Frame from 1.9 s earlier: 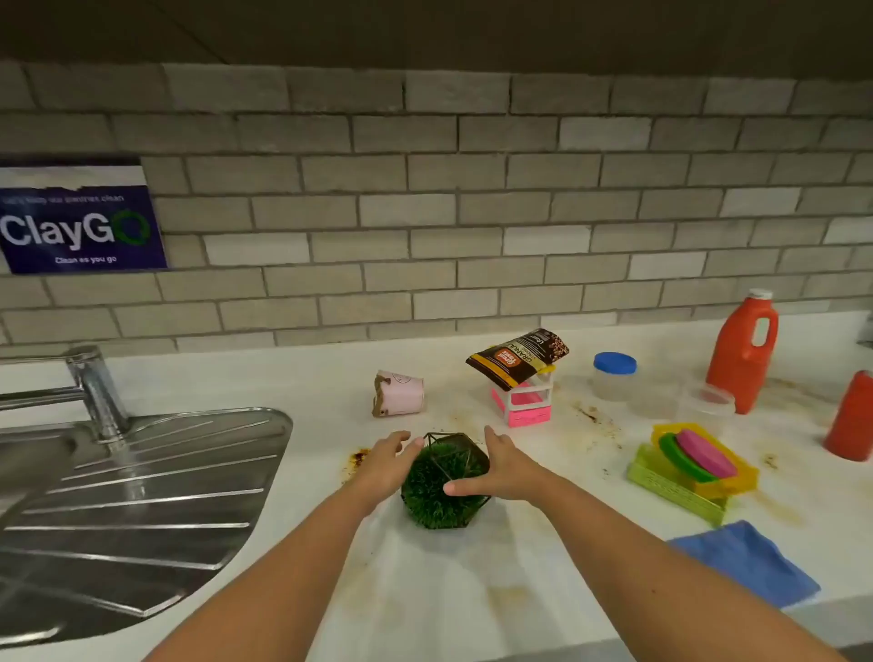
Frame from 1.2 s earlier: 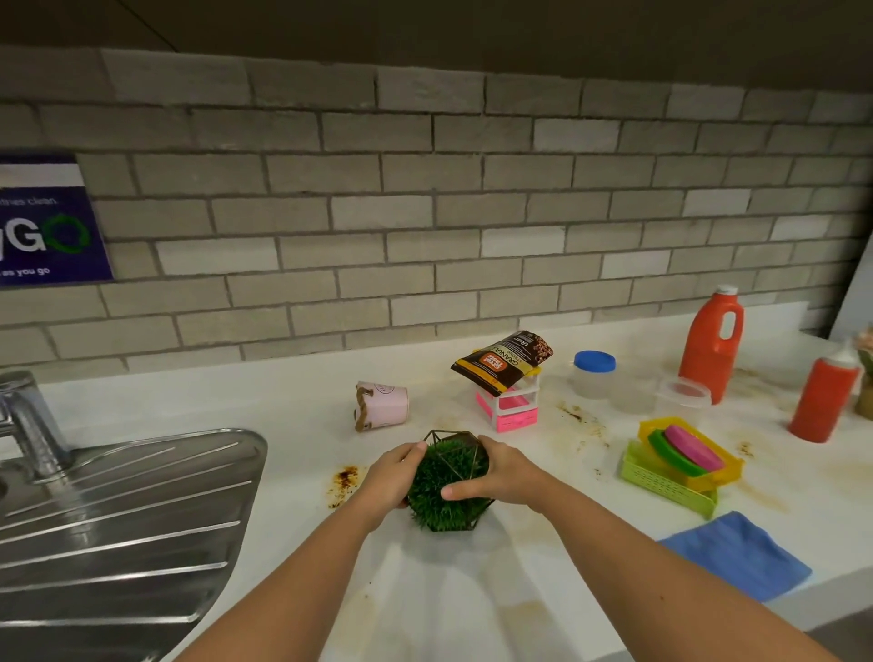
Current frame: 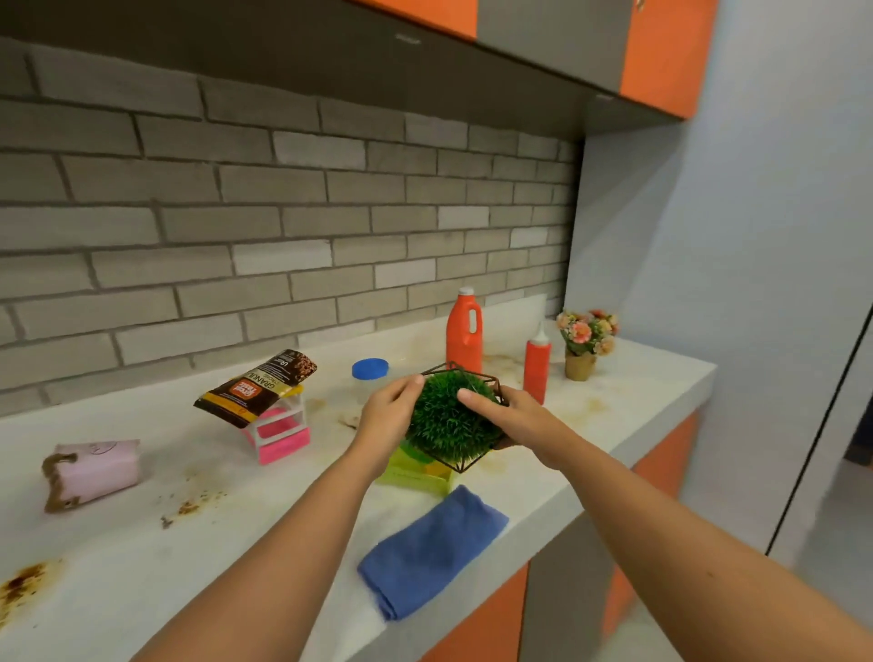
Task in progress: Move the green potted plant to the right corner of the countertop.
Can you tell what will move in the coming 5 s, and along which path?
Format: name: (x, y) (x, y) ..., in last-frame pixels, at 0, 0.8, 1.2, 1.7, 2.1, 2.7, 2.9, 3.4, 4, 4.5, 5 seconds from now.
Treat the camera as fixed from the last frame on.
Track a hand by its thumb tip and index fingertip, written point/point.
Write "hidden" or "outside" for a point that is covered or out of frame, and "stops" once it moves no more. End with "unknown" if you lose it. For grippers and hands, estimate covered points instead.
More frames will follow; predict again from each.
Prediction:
green plant in geometric wire frame: (454, 416) (638, 367) (683, 344) (712, 307) (663, 284) (607, 275) (594, 275) (574, 285) (561, 308) stops
left hand: (421, 377)/(435, 381) (611, 340)/(608, 340) (659, 320)/(655, 318) (683, 290)/(671, 290) (639, 272)/(642, 277) (591, 262)/(589, 270) (577, 263)/(571, 272) (557, 273)/(549, 286) (548, 301)/(548, 305) (547, 298)/(536, 305) (556, 283)/(552, 288)
right hand: (457, 392)/(459, 395) (655, 341)/(647, 351) (702, 320)/(686, 336) (728, 286)/(708, 295) (676, 269)/(665, 280) (614, 265)/(604, 282) (601, 263)/(594, 281) (580, 279)/(572, 286) (567, 302)/(560, 305) (564, 299)/(557, 306) (570, 283)/(564, 285)

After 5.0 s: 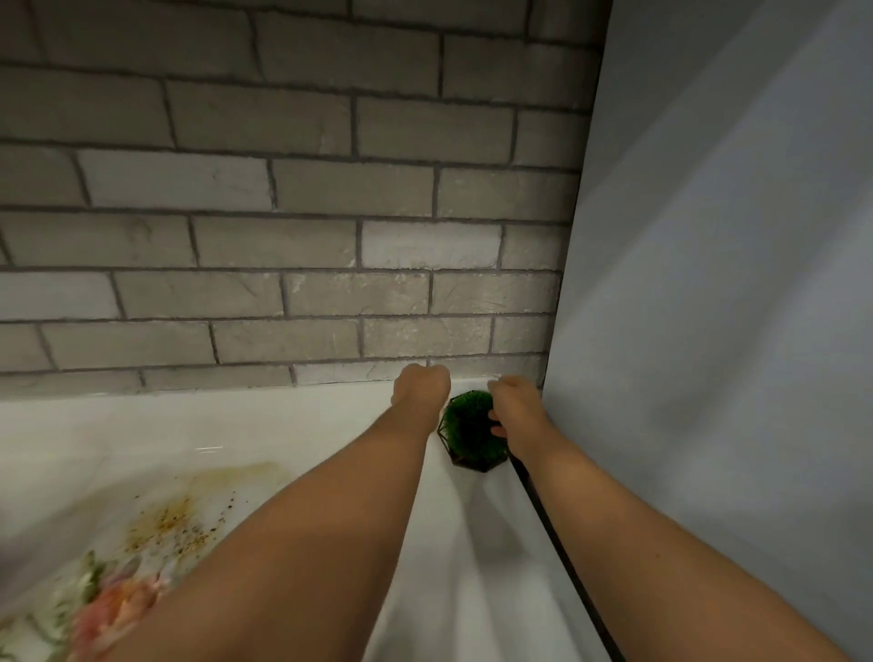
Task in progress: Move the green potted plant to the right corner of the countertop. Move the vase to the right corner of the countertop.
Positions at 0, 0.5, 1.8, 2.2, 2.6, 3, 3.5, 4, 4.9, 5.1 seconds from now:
small vase of pink flowers: (102, 611) (102, 611) (102, 611) outside (253, 532) (361, 434) (408, 408) stops
left hand: (440, 375)/(441, 383) (360, 321)/(370, 332) outside outside (201, 621)/(210, 584) (340, 478)/(339, 466) (386, 455)/(390, 443) (377, 485)/(392, 440) (341, 479)/(339, 475) (290, 483)/(302, 484)
right hand: (491, 384)/(495, 380) (375, 363)/(380, 367) outside outside (226, 607)/(254, 556) (356, 469)/(366, 451) (405, 439)/(408, 421) (408, 444)/(408, 430) (366, 481)/(373, 484) (325, 495)/(330, 503)

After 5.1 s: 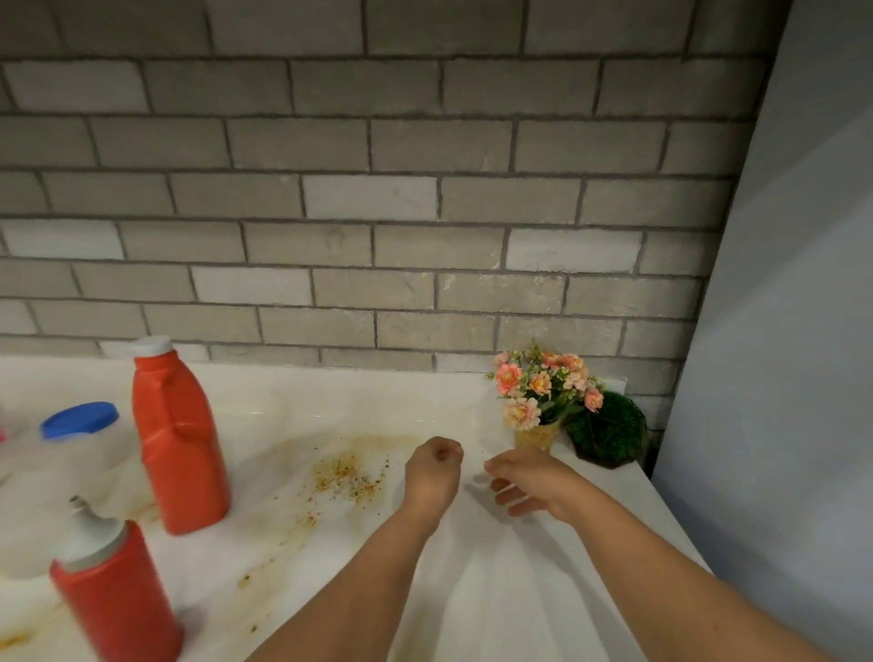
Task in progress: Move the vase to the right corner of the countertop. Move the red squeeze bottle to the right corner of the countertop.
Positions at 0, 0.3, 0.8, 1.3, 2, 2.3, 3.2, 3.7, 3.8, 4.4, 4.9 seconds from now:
red squeeze bottle: (115, 594) (115, 594) (115, 594) (119, 604) (260, 548) (416, 516) (649, 451) (642, 445) (641, 444) (639, 447) (627, 453)
left hand: (454, 447)/(463, 449) (392, 428)/(406, 426) (167, 446)/(184, 430) (43, 547)/(70, 520) (226, 491)/(246, 463) (400, 450)/(413, 428) (651, 393)/(634, 384) (639, 398)/(634, 390) (639, 399)/(632, 389) (616, 419)/(612, 404) (467, 402)/(476, 395)
right hand: (483, 462)/(483, 470) (414, 463)/(412, 469) (181, 525)/(201, 499) (72, 575)/(106, 515) (248, 501)/(250, 469) (415, 462)/(409, 436) (656, 412)/(651, 390) (650, 414)/(657, 394) (648, 413)/(656, 393) (644, 426)/(656, 426) (473, 445)/(477, 443)

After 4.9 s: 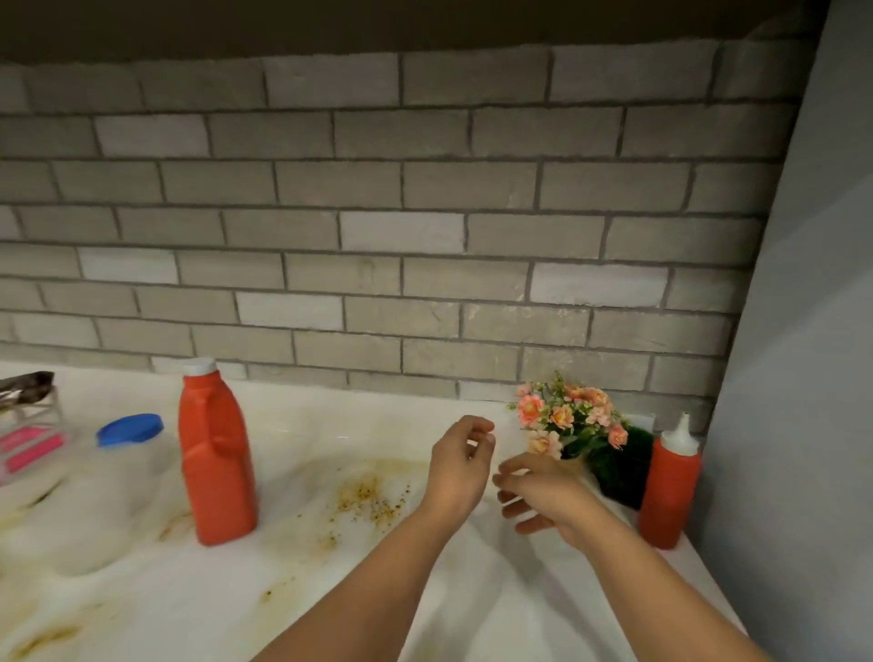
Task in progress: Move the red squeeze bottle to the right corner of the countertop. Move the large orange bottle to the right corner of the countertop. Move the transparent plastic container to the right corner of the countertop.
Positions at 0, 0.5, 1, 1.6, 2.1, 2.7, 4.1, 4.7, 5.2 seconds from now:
large orange bottle with handle: (216, 455) (216, 455) (212, 454) (281, 429) (511, 468) (698, 512) (713, 501) stops
left hand: (486, 433)/(495, 427) (191, 420)/(198, 413) (183, 437)/(202, 439) (252, 417)/(263, 402) (481, 447)/(481, 433) (663, 512)/(681, 527) (507, 461)/(509, 462) (74, 502)/(75, 498) outside
right hand: (491, 476)/(496, 474) (261, 431)/(249, 446) (206, 391)/(189, 409) (273, 348)/(247, 368) (517, 371)/(494, 392) (739, 446)/(718, 454) (555, 419)/(559, 410) (94, 472)/(124, 453) (64, 482)/(89, 471)

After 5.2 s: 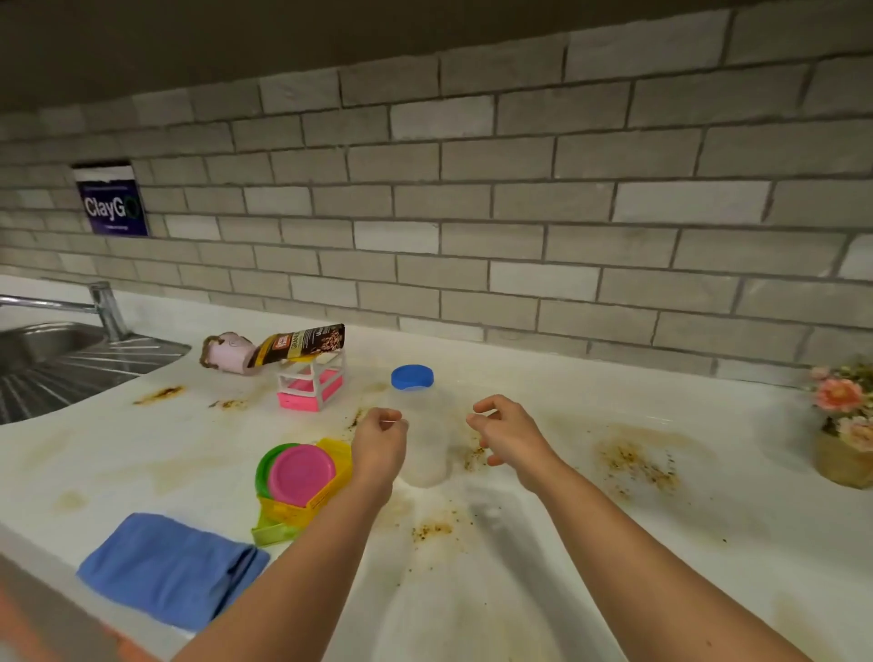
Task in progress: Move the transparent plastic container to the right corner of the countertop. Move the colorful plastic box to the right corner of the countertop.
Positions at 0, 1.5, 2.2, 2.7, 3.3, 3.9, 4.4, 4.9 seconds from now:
transparent plastic container set with blue lid: (420, 427) (516, 432) outside outside outside outside stops
left hand: (400, 420)/(401, 418) (492, 429)/(505, 422) outside outside outside outside (664, 481)/(647, 460) (387, 410)/(383, 398)
right hand: (471, 411)/(472, 405) (548, 429)/(545, 431) outside outside outside outside (724, 495)/(731, 471) (442, 430)/(457, 413)

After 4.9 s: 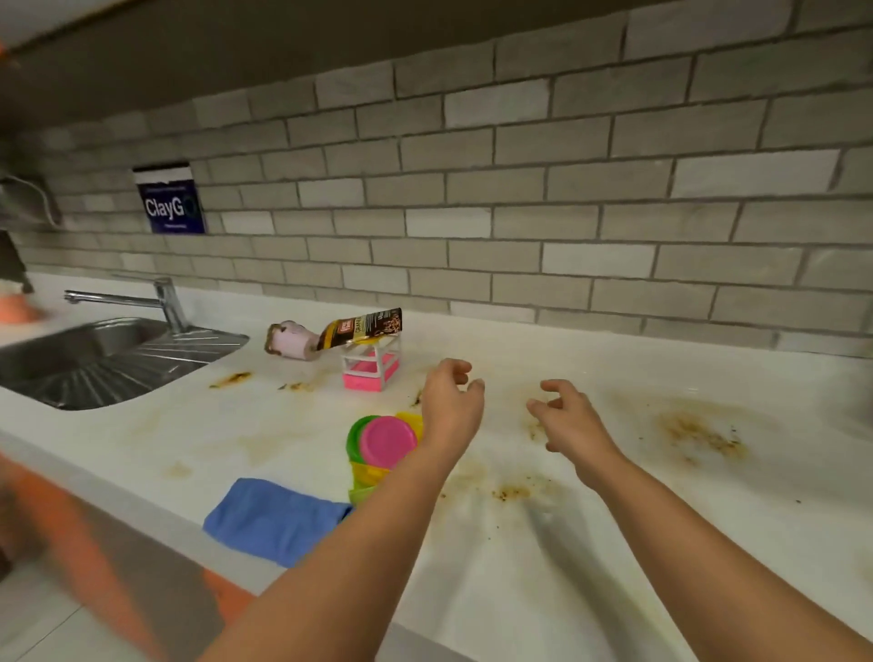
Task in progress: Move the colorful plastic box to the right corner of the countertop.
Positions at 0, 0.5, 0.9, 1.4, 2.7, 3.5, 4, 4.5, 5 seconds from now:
yellow and green plastic box with colorful lids: (382, 450) (382, 450) (386, 455) (439, 440) outside outside outside outside outside
left hand: (478, 378)/(471, 368) (341, 402)/(338, 404) (356, 425)/(374, 442) (411, 403)/(430, 425) outside outside outside outside outside
right hand: (529, 395)/(538, 381) (416, 414)/(450, 422) (407, 423)/(399, 444) (466, 427)/(449, 429) outside outside outside outside outside

